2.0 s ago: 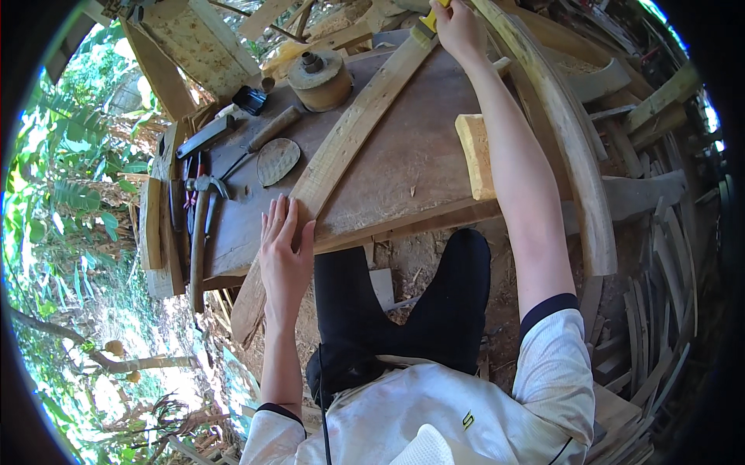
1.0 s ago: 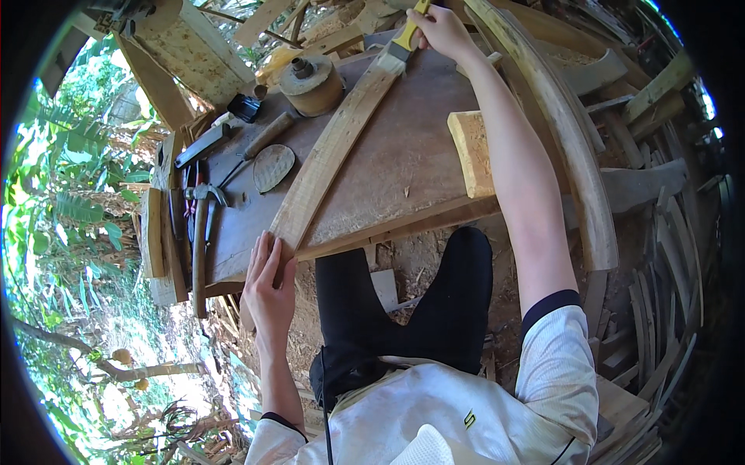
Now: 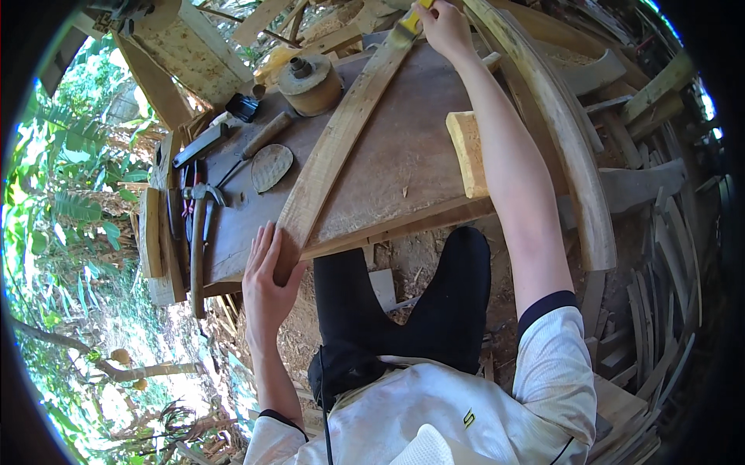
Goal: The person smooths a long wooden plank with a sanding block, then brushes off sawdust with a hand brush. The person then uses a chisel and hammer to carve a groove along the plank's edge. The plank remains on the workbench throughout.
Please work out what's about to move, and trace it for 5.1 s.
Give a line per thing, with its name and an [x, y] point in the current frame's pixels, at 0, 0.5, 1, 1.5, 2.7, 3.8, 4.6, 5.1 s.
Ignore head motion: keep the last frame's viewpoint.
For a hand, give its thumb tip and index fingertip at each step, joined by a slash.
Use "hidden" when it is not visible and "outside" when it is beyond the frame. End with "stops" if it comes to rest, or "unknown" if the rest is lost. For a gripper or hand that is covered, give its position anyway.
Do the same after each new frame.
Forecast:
long thin wooden plank: [338, 136] [346, 126] [344, 127] [346, 115] [354, 110] [362, 86] [370, 76] [368, 73]
yellow-handled brush: [411, 22] [409, 21] [401, 26] [378, 52] [374, 70] [368, 83] [368, 92] [359, 102]
left hand: [302, 260]/[285, 227] [303, 253]/[285, 221] [308, 250]/[285, 218] [317, 231]/[289, 204] [334, 197]/[306, 172] [352, 183]/[310, 150] [378, 179]/[295, 135] [379, 181]/[287, 136]
right hand: [414, 0]/[419, 7] [407, 1]/[416, 11] [405, 4]/[412, 12] [386, 15]/[388, 28] [379, 30]/[375, 43] [363, 56]/[366, 70] [367, 64]/[366, 77] [363, 75]/[363, 89]

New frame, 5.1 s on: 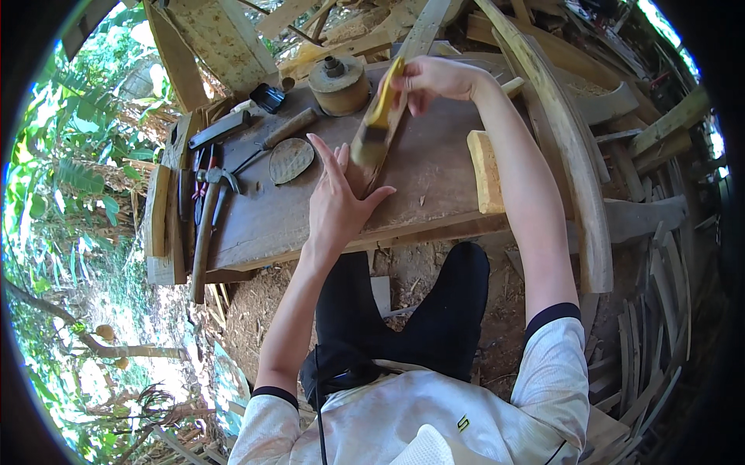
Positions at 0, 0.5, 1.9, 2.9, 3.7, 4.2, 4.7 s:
long thin wooden plank: [393, 84] [402, 86] [363, 134] [338, 173] [342, 167] [333, 168] [335, 166]
yellow-handled brush: [381, 110] [425, 47] [442, 32] [453, 33] stops
left hand: [391, 188]/[308, 135] [388, 182]/[327, 132] [288, 285]/[289, 265] [243, 344]/[251, 340] [269, 340]/[245, 302] [257, 344]/[233, 305] [261, 341]/[238, 301]
right hand: [388, 85]/[384, 99] [424, 32]/[426, 44] [456, 16]/[451, 23] [450, 19]/[456, 28] [453, 20]/[456, 29] [467, 19]/[473, 31] [465, 19]/[471, 28]

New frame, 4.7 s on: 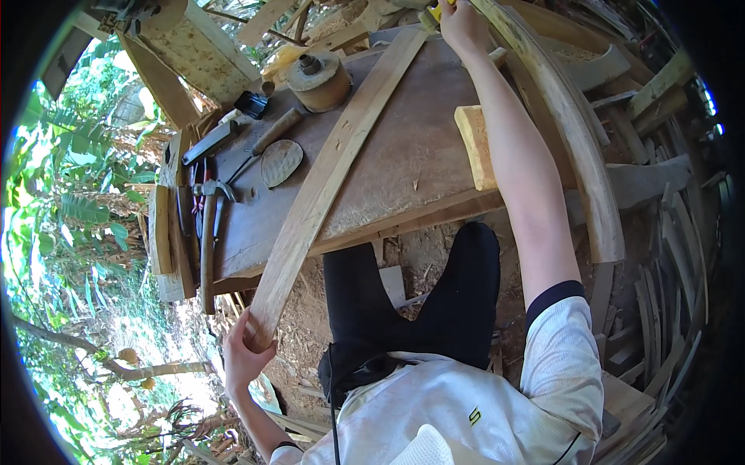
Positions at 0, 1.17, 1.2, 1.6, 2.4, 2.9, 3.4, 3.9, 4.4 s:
long thin wooden plank: [333, 159] [340, 152] [341, 151] [340, 153] [333, 176] [332, 187] [329, 196] stops
yellow-handled brush: [436, 13] [415, 22] [423, 15] [413, 33] [351, 79] [272, 279] [274, 361] [312, 216] [282, 326]
left hand: [277, 341]/[251, 304] [291, 315]/[259, 269] [290, 315]/[258, 269] [294, 322]/[255, 279] [299, 338]/[256, 293] [291, 351]/[244, 306] [288, 348]/[237, 307] [292, 351]/[250, 308] [298, 341]/[247, 292]
right hand: outside/[452, 3] outside/[429, 8] outside/[432, 5] outside/[433, 12] [357, 93]/[367, 94] [287, 311]/[275, 302] [299, 357]/[277, 359] [320, 206]/[321, 203] [298, 317]/[288, 303]

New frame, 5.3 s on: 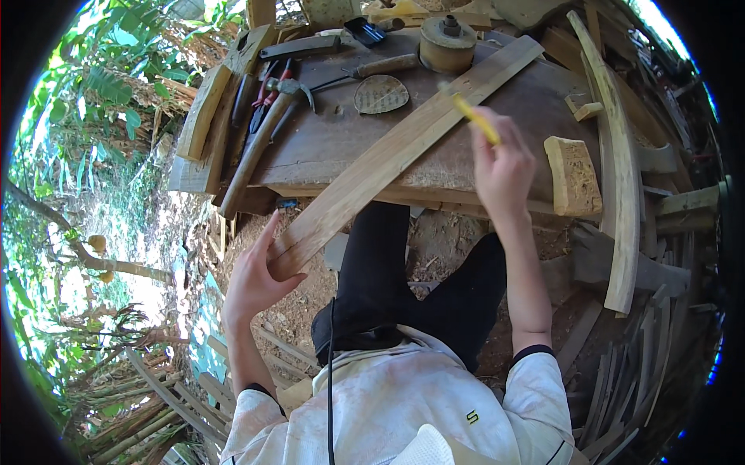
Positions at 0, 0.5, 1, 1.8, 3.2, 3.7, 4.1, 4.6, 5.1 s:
long thin wooden plank: [402, 144] [398, 143] [392, 150] [365, 172] [339, 189] [338, 183] [337, 174] [344, 180] [351, 176]
yellow-handled brush: [468, 112] [457, 131] [404, 178] [485, 106] [407, 182] [417, 152] [468, 121] [491, 105] [503, 103]
left hand: [305, 277]/[278, 208] [304, 273]/[280, 207] [300, 269]/[282, 219] [272, 277]/[259, 233] [236, 292]/[232, 250] [236, 292]/[233, 248] [232, 294]/[242, 256] [239, 297]/[258, 267] [242, 293]/[252, 261]
right hand: [463, 132]/[462, 117] [466, 131]/[463, 125] [419, 179]/[414, 171] [484, 120]/[483, 109] [436, 161]/[425, 153] [436, 156]/[431, 148] [467, 135]/[464, 125] [492, 123]/[491, 110] [510, 115]/[506, 103]

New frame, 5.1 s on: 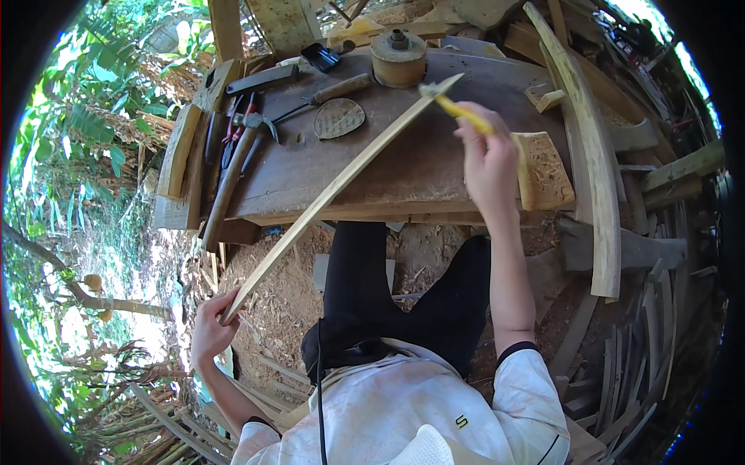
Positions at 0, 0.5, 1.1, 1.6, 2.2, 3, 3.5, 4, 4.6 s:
long thin wooden plank: [324, 199] [331, 190] [354, 163] [351, 151] [359, 159] [359, 161] [364, 160] [377, 151] [389, 143]
yellow-handled brush: [454, 109] [418, 146] [358, 220] [368, 182] [442, 139] [407, 171] [420, 170] [400, 204] [387, 241]
left hand: [232, 320]/[239, 289] [252, 302]/[253, 274] [275, 290]/[272, 243] [247, 298]/[244, 275] [264, 298]/[258, 265] [259, 326]/[252, 278] [269, 318]/[259, 278] [293, 308]/[285, 254] [314, 289]/[307, 235]
right hand: [462, 120]/[458, 109] [426, 154]/[420, 143] [370, 229]/[364, 214] [380, 200]/[377, 179] [434, 161]/[428, 151] [410, 195]/[411, 174] [424, 189]/[415, 175] [417, 221]/[406, 211] [400, 252]/[392, 241]

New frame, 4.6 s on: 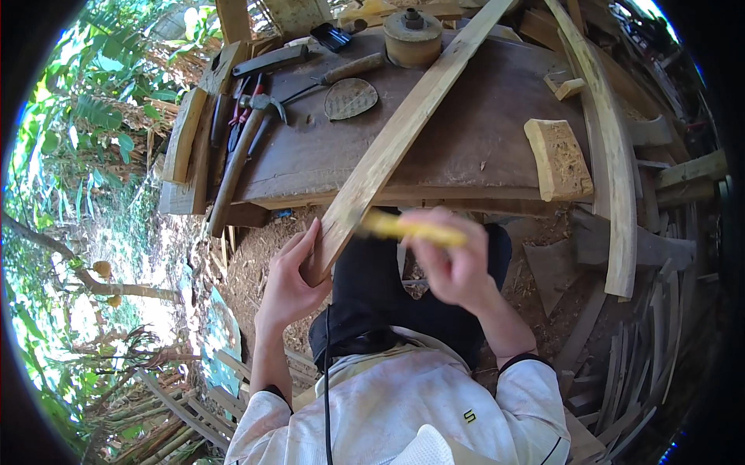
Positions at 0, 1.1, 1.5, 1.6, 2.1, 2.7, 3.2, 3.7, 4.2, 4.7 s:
long thin wooden plank: [404, 124] [409, 123] [403, 129] [408, 129] [409, 126] [400, 137] [408, 140] [405, 144] [395, 148] [387, 151]
yellow-handled brush: [402, 228] [390, 250] [373, 260] [386, 270] [375, 266] [399, 251] [393, 294] [397, 295] [407, 265] [416, 234]
left hand: [324, 275]/[317, 219] [329, 271]/[319, 218] [335, 274]/[330, 228] [332, 276]/[327, 228] [327, 274]/[323, 223] [312, 275]/[328, 265] [316, 259]/[338, 269] [324, 246]/[345, 262] [312, 249]/[332, 269] [298, 255]/[319, 264]
right hand: [415, 240]/[406, 228] [396, 263]/[389, 246] [385, 271]/[379, 254] [389, 271]/[385, 255] [391, 260]/[381, 244] [407, 233]/[401, 228] [405, 293]/[402, 279] [416, 303]/[410, 284] [435, 261]/[428, 248] [437, 245]/[430, 230]

